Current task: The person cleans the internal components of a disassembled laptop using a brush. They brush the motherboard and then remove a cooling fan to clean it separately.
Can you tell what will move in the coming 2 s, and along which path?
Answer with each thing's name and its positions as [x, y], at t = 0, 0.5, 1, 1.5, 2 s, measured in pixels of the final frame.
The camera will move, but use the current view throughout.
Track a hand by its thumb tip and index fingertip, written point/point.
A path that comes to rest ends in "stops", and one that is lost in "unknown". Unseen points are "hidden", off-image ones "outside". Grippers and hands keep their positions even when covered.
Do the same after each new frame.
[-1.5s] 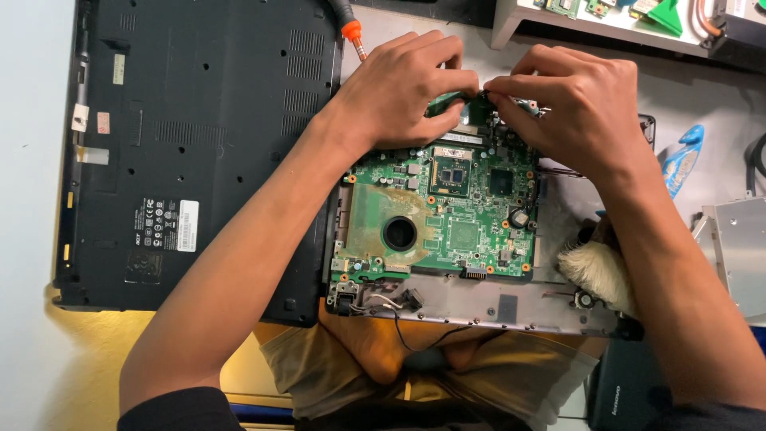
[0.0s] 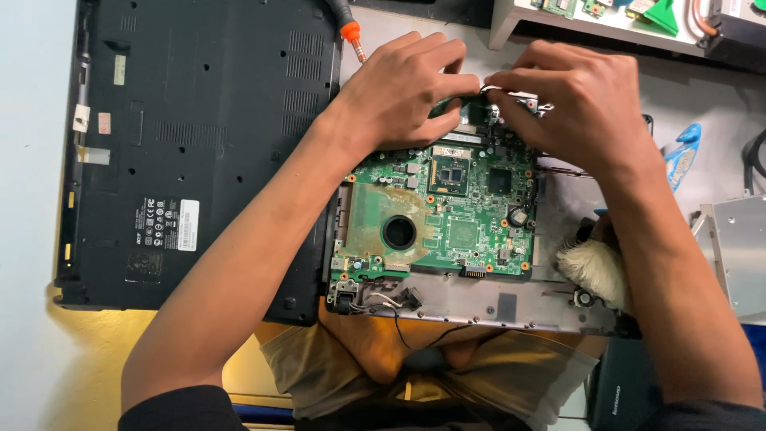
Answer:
black tweezers: [512, 95] [514, 100] [510, 100] [515, 60] [531, 59]
left hand: [456, 106]/[463, 92] [460, 106]/[466, 91] [460, 98]/[464, 82] [455, 91]/[477, 72] [436, 86]/[465, 85]
right hand: [493, 85]/[488, 84] [492, 83]/[486, 90] [490, 81]/[481, 91] [516, 55]/[510, 60] [522, 62]/[522, 51]

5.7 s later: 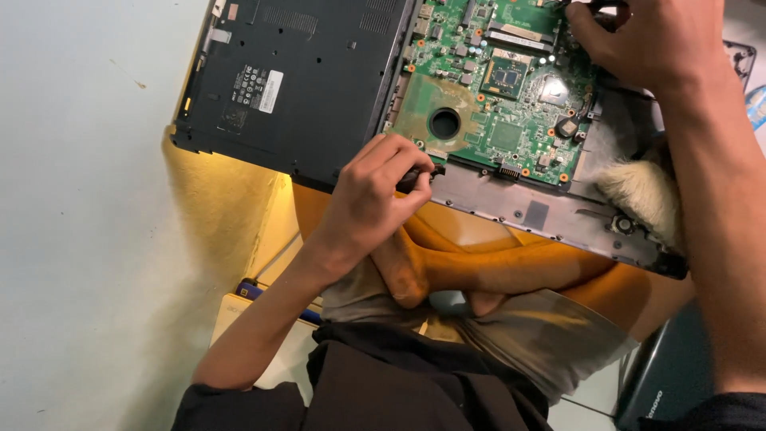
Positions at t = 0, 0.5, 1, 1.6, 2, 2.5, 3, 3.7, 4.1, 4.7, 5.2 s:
blue-handled paintbrush: [656, 156] [656, 156] [656, 156] [656, 156] [656, 156] [656, 156] [731, 162] [515, 187] [527, 164] [526, 169] [532, 143]
black tweezers: hidden hidden [590, 43] [532, 90] stops
black cable connector with wires: [433, 171] [430, 188] [451, 169] [445, 185] [450, 180] [443, 179] [447, 181] [442, 171] [440, 165] [441, 171] [443, 175]
left hand: [422, 172]/[423, 174] [424, 191]/[428, 192] [444, 164]/[447, 158] [425, 182]/[434, 180] [446, 184]/[440, 188] [433, 182]/[431, 186] [439, 188]/[440, 187] [426, 175]/[416, 179] [421, 177]/[421, 181] [422, 174]/[415, 181] [419, 185]/[423, 186]

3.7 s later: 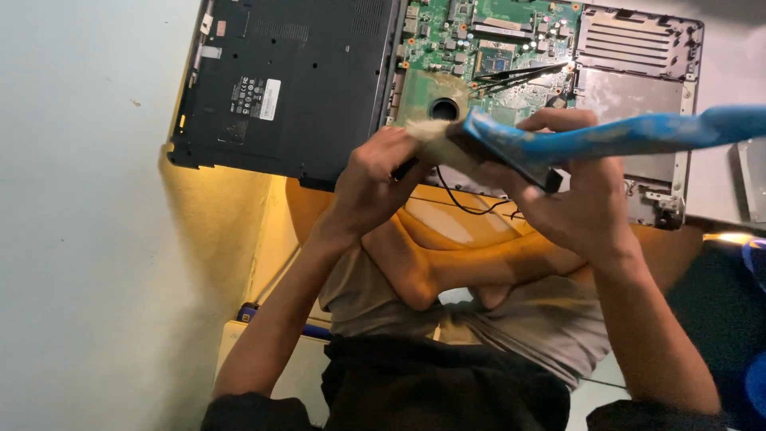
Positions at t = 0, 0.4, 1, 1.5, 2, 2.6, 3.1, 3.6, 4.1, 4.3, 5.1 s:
blue-handled paintbrush: [539, 147] [535, 122] [536, 128] [539, 103] [543, 119] [565, 103] [537, 113] [547, 92] [525, 89] [540, 82] outside
left hand: [439, 160]/[428, 166] [435, 161]/[433, 167] [435, 159]/[426, 168] [430, 173]/[434, 172] [430, 167]/[435, 164] [434, 160]/[426, 165] [435, 163]/[429, 166] [439, 166]/[426, 165] [427, 163]/[420, 169] [429, 157]/[415, 154] [409, 147]/[411, 131]
right hand: [497, 171]/[538, 126] [501, 154]/[538, 113] [499, 156]/[540, 111] [507, 135]/[547, 85] [511, 169]/[527, 119] [517, 141]/[549, 99] [515, 145]/[544, 92] [515, 127]/[544, 77] [511, 130]/[537, 78] [527, 122]/[559, 74] [673, 119]/[735, 82]

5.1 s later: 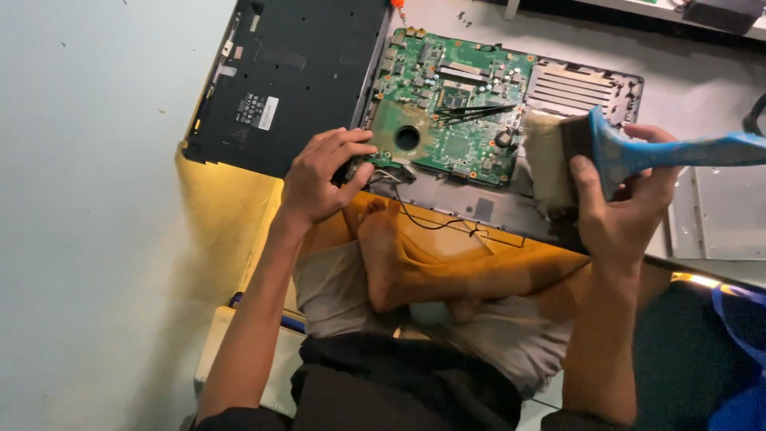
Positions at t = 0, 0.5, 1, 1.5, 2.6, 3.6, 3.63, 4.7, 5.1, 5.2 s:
blue-handled paintbrush: [622, 156] [632, 165] [629, 160] [623, 128] [497, 138] [492, 128] [495, 129] [649, 94] [663, 73] [690, 63]
left hand: [370, 166]/[375, 153] [378, 166]/[375, 159] [375, 168]/[375, 159] [382, 160]/[378, 148] [399, 164]/[404, 159] [396, 155]/[395, 162] [397, 155]/[399, 160] [424, 101]/[423, 94] [483, 51]/[480, 47] [480, 53]/[478, 50]
right hand: [581, 162]/[628, 136] [574, 166]/[625, 143] [578, 166]/[622, 143] [569, 141]/[617, 115] [466, 159]/[488, 126] [460, 161]/[478, 130] [463, 161]/[481, 130] [623, 95]/[629, 89] [675, 35]/[680, 56] [699, 26]/[698, 46]

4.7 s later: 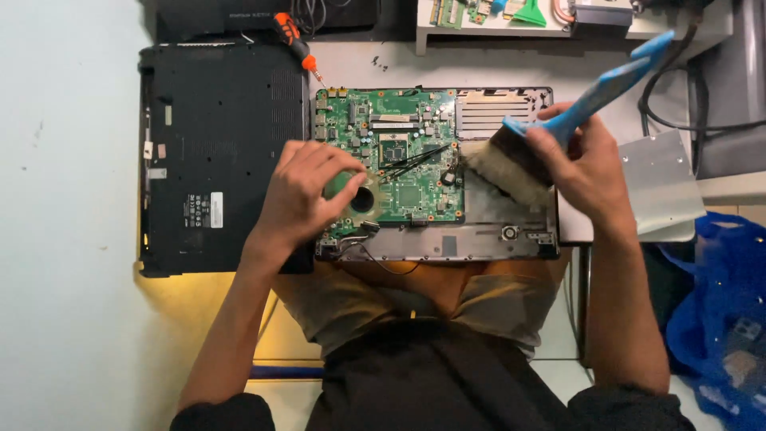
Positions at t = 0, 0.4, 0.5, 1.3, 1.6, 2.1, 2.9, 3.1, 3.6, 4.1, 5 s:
blue-handled paintbrush: [557, 126] [564, 89] [583, 75] [600, 52] [608, 63] [579, 81] [598, 84] [570, 82] [570, 94] [583, 113] [616, 97]
cooling fan with copper heat pipe: [598, 12] [598, 12] [598, 12] [598, 12] [598, 12] [598, 12] [598, 12] [598, 12] [598, 12] outside outside
left hand: [365, 175]/[362, 170] [403, 98]/[400, 94] [401, 100]/[398, 97] [394, 87]/[392, 90] [395, 89]/[392, 93] [395, 92]/[392, 94] [399, 84]/[383, 95] [406, 71]/[397, 90] [452, 20]/[449, 20] [596, 45]/outside [624, 6]/outside
right hand: [536, 131]/[540, 120] [566, 57]/[573, 70] [583, 45]/[586, 57] [594, 31]/[608, 30] [622, 29]/[639, 16] [585, 48]/[608, 41] [587, 74]/[597, 45] [554, 91]/[549, 71] [538, 108]/[537, 73] [552, 126]/[545, 94] [587, 94]/[598, 70]

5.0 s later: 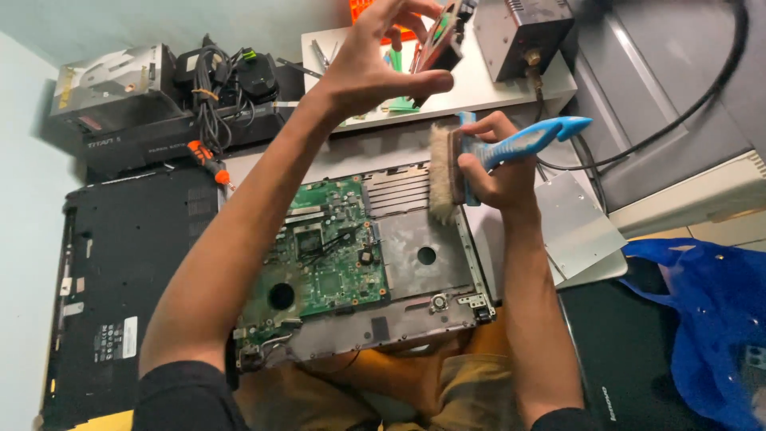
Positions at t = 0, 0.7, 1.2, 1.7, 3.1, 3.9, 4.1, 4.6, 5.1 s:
blue-handled paintbrush: [491, 154] [421, 170] [344, 121] [396, 114] [384, 143] [388, 140] [388, 137] [387, 141] [381, 150]
cooling fan with copper heat pipe: [443, 38] [222, 177] [252, 170] [284, 170] [286, 183] stops
left hand: [443, 84]/[436, 22] [216, 172]/[215, 173] [217, 156]/[234, 135] [275, 154]/[286, 142] [299, 174]/[285, 160] stops
right hand: [464, 156]/[467, 135] [401, 177]/[400, 142] [334, 110]/[337, 113] [387, 109]/[387, 108] [340, 155]/[347, 122] [348, 148]/[353, 117] [345, 151]/[355, 118] [342, 149]/[354, 118] [338, 162]/[345, 126]

